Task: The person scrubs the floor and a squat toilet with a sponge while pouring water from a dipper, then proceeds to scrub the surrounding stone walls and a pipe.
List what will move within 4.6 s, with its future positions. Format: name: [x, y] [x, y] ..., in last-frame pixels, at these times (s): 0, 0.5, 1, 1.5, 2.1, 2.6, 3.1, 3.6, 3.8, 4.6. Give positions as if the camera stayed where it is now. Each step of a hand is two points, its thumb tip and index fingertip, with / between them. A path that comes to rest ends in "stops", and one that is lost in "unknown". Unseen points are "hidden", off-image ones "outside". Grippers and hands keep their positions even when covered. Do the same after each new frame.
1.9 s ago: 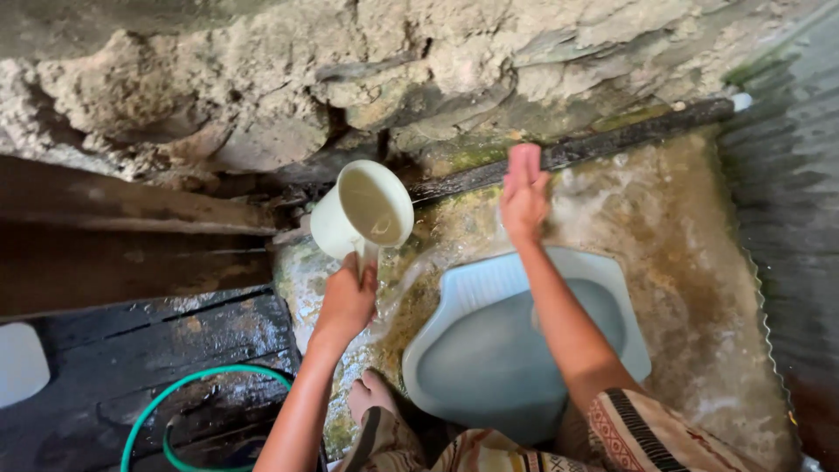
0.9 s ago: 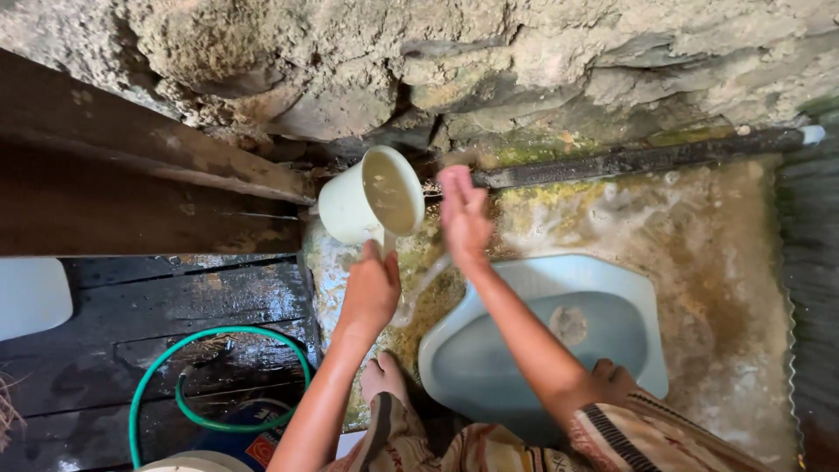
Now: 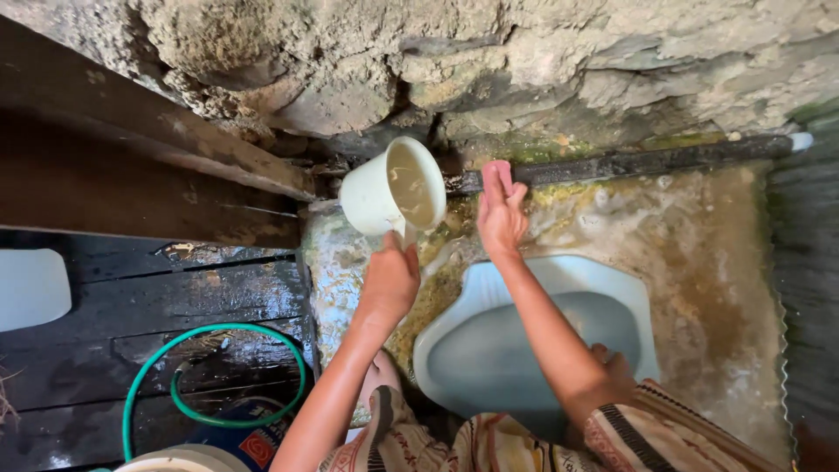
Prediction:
cream plastic water dipper: [393, 190] [382, 194] [364, 200] [345, 224] [311, 272] [336, 268] [348, 266] [361, 258] [360, 262] [358, 250]
pink scrubbing sponge: [497, 177] [449, 182] [465, 174] [461, 188] [438, 207] [407, 223] [408, 221] [417, 221] [408, 227] [473, 236]
left hand: [413, 246]/[397, 239] [401, 246]/[386, 245] [387, 252]/[375, 255] [351, 286]/[359, 285] [319, 331]/[330, 333] [341, 329]/[349, 322] [350, 325]/[356, 313] [363, 316]/[370, 317] [362, 319]/[370, 321] [362, 311]/[370, 307]
right hand: [483, 198]/[495, 167] [450, 203]/[442, 173] [457, 189]/[461, 162] [455, 195]/[467, 193] [428, 223]/[434, 199] [404, 240]/[397, 216] [401, 227]/[394, 207] [425, 223]/[423, 230] [422, 247]/[407, 218] [473, 240]/[476, 242]

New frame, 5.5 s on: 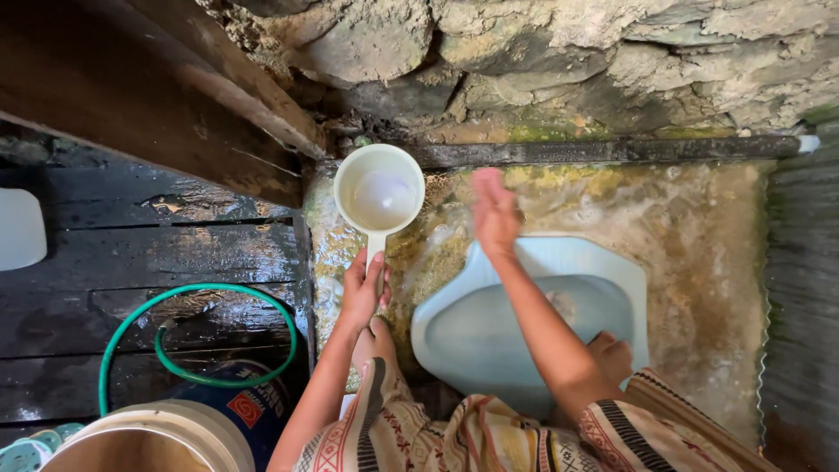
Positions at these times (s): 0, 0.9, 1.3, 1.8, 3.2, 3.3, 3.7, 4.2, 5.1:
cream plastic water dipper: [379, 193] [376, 195] [374, 198] [364, 198] [373, 194] [379, 195] [408, 197] [433, 198] [427, 203]
pink scrubbing sponge: [488, 185] [486, 193] [475, 197] [475, 195] [449, 206] [442, 217] [496, 205] [554, 200] [545, 189]
left hand: [379, 255]/[385, 259] [377, 256]/[384, 260] [373, 260]/[381, 263] [365, 258]/[374, 254] [372, 257]/[380, 257] [379, 258]/[388, 260] [402, 263]/[410, 259] [422, 267]/[429, 265] [417, 275]/[425, 270]
right hand: [487, 178]/[478, 174] [477, 204]/[474, 187] [475, 216]/[462, 191] [470, 214]/[463, 191] [441, 207]/[443, 195] [442, 236]/[430, 214] [489, 227]/[484, 202] [547, 196]/[540, 199] [534, 210]/[532, 184]

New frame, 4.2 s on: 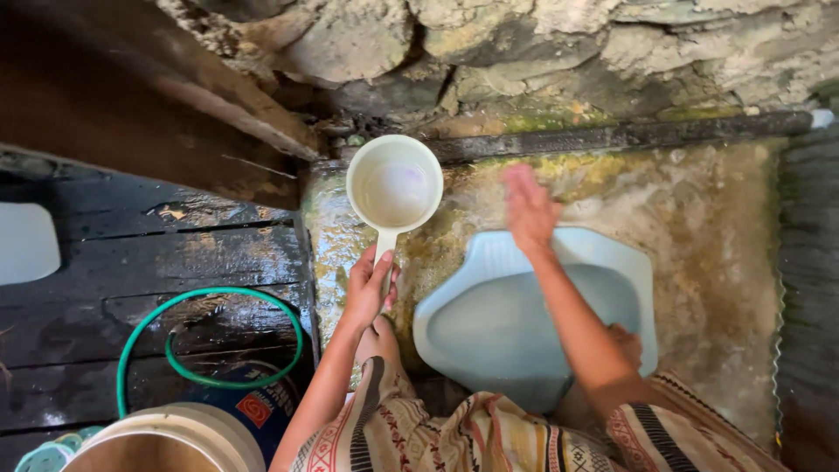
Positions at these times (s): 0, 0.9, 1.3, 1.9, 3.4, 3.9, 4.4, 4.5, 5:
cream plastic water dipper: [395, 186] [388, 192] [406, 198] [446, 207] [574, 204] [562, 199] [525, 180] [527, 182] [503, 178]
pink scrubbing sponge: [519, 181] [513, 171] [548, 180] [577, 192] [594, 261] [567, 259] [585, 223] [535, 236] [576, 208]
left hand: [389, 254]/[397, 252] [383, 262]/[393, 257] [389, 265]/[400, 259] [419, 271]/[427, 263] [523, 255]/[532, 249] [514, 253]/[521, 250] [486, 238]/[494, 235] [488, 239]/[495, 236] [470, 238]/[478, 232]
right hand: [512, 177]/[506, 181] [505, 194]/[500, 167] [535, 194]/[533, 174] [559, 209]/[566, 185] [570, 280]/[581, 258] [561, 255]/[560, 243] [574, 232]/[574, 217] [523, 248]/[523, 230] [568, 206]/[564, 203]

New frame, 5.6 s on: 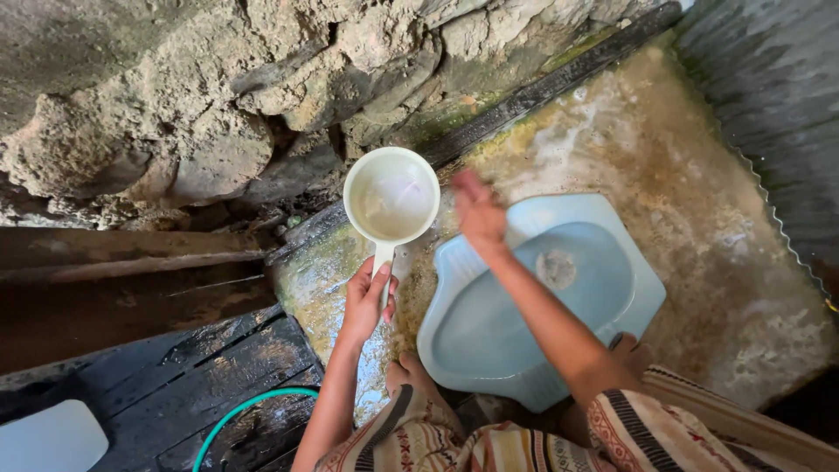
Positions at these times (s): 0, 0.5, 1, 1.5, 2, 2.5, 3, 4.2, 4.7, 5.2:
cream plastic water dipper: [391, 198] [388, 201] [365, 197] [362, 198] [350, 203] [341, 204] [333, 208] [338, 213] [361, 209] [386, 200]
pink scrubbing sponge: [467, 185] [489, 169] [486, 162] [491, 164] [497, 158] [454, 173] [437, 177] [484, 146] [503, 156] [542, 151]
left hand: [386, 266]/[396, 255] [384, 268]/[393, 256] [365, 267]/[375, 254] [363, 266]/[373, 259] [354, 272]/[363, 261] [347, 275]/[356, 262] [340, 277]/[351, 267] [345, 281]/[355, 271] [360, 277]/[370, 266] [379, 272]/[388, 263]
right hand: [460, 195]/[457, 185] [478, 169]/[479, 173] [471, 173]/[470, 166] [485, 184]/[480, 164] [480, 175]/[481, 160] [450, 196]/[444, 175] [434, 185]/[434, 169] [471, 157]/[473, 138] [490, 176]/[487, 153] [531, 166]/[533, 146]

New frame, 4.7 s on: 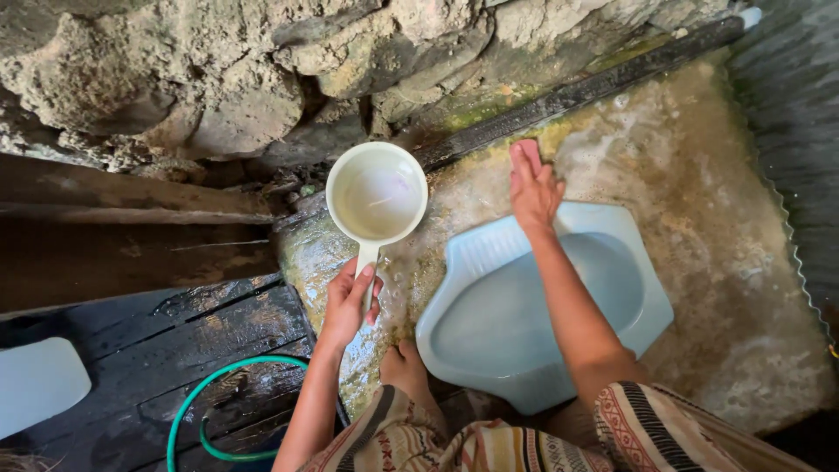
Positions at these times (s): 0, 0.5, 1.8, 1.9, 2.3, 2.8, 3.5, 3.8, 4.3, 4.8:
cream plastic water dipper: [376, 197] [403, 190] [466, 200] [470, 201] [483, 193] [486, 182] [457, 182] [441, 191] [404, 199] [394, 201]
pink scrubbing sponge: [526, 156] [568, 155] [628, 169] [591, 167] [623, 148] [659, 138] [616, 139] [592, 152] [550, 159] [512, 168]
left hand: [369, 267]/[379, 256] [388, 263]/[399, 255] [440, 267]/[448, 259] [443, 266]/[451, 259] [454, 260]/[463, 253] [457, 249]/[466, 240] [433, 253]/[443, 248] [421, 262]/[431, 255] [394, 270]/[403, 264] [386, 271]/[394, 263]
right hand: [510, 175]/[510, 151] [554, 169]/[559, 149] [603, 179]/[616, 156] [579, 183]/[585, 165] [595, 170]/[606, 142] [637, 152]/[649, 142] [604, 150]/[605, 149] [573, 179]/[577, 151] [540, 180]/[544, 154] [503, 189]/[505, 163]

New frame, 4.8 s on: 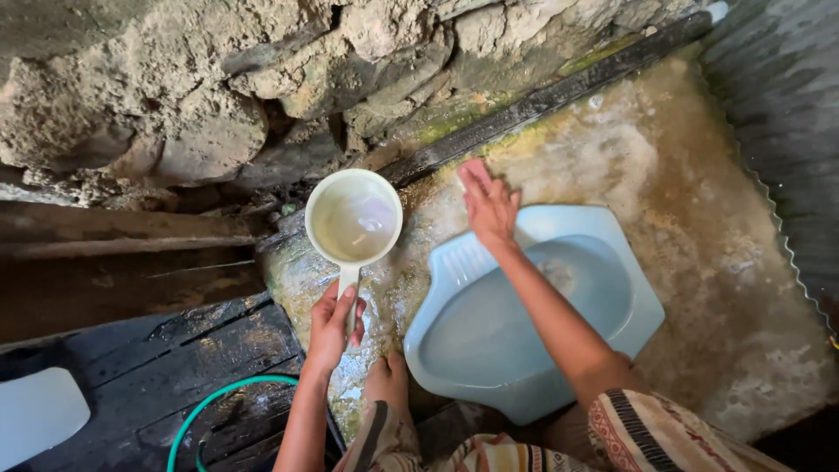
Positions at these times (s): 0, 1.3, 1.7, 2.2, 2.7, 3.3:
cream plastic water dipper: [354, 220] [324, 244] [302, 256] [291, 264] [266, 274] [246, 283]
pink scrubbing sponge: [475, 176] [403, 220] [408, 209] [403, 209] [392, 212] [358, 231]
left hand: [351, 289]/[361, 280] [330, 312]/[342, 305] [313, 326]/[325, 315] [302, 333]/[313, 318] [279, 342]/[291, 330] [254, 350]/[269, 341]
right hand: [469, 196]/[467, 171] [407, 226]/[400, 211] [408, 219]/[402, 208] [396, 225]/[394, 206] [385, 233]/[377, 214] [355, 248]/[350, 234]

